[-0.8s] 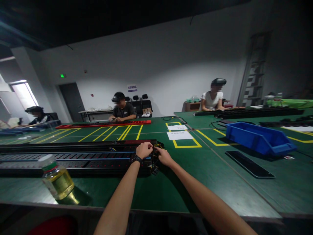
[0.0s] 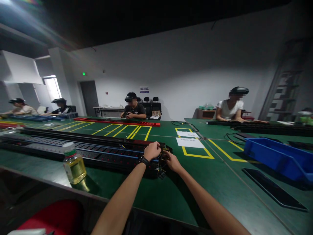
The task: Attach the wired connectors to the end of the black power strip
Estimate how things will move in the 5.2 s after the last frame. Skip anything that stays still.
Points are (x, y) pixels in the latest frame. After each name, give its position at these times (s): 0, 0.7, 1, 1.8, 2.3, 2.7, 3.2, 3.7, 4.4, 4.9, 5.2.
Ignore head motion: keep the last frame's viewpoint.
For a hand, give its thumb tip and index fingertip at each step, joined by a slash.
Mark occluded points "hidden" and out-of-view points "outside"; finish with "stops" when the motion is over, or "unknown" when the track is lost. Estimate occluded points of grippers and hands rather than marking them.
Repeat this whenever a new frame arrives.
black plastic connector block: (163, 169) (166, 173) (167, 171) (181, 165) (190, 154) (194, 163) stops
black plastic end cover: hidden hidden hidden hidden hidden hidden hidden hidden (168, 163) (191, 157) (195, 157)
left hand: (160, 149)/(161, 147) (159, 183)/(160, 189) (159, 189)/(161, 194) (159, 188)/(161, 193) (159, 188)/(161, 193) (160, 191)/(161, 195) (160, 191)/(161, 196) (160, 189)/(161, 194) stops
right hand: (167, 160)/(161, 151) (168, 167)/(165, 162) (163, 172)/(161, 165) (184, 165)/(184, 165) (186, 154)/(185, 155) (166, 172)/(162, 168) (163, 171)/(157, 171) (184, 153)/(185, 159) (167, 160)/(166, 161) (198, 147)/(194, 152) (200, 155)/(200, 158)

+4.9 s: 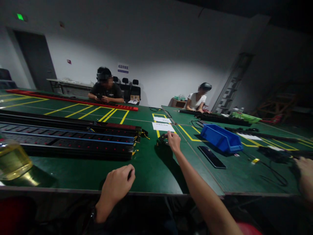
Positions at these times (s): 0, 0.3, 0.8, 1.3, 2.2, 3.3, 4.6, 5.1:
black connector with yellow wires: hidden hidden hidden (136, 141) (160, 131) (161, 131) hidden (157, 133)
black connector with yellow wires: (145, 134) (145, 134) (145, 134) (145, 134) (145, 134) (145, 134) (152, 136) (159, 141)
right hand: (169, 131)/(165, 136) (170, 138)/(170, 140) (156, 138)/(156, 138) (134, 141)/(134, 142) (157, 129)/(156, 131) (158, 131)/(158, 131) (151, 135)/(151, 137) (141, 136)/(141, 139)

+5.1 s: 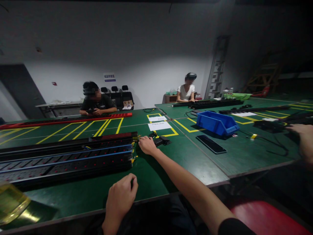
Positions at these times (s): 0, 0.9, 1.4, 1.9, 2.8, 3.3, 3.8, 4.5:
right hand: (139, 142)/(140, 144) (138, 143)/(136, 136) (135, 145)/(132, 140) (133, 140)/(131, 140) (132, 140)/(126, 140) (150, 147)/(144, 145) (147, 149)/(141, 145) (146, 149)/(142, 149)

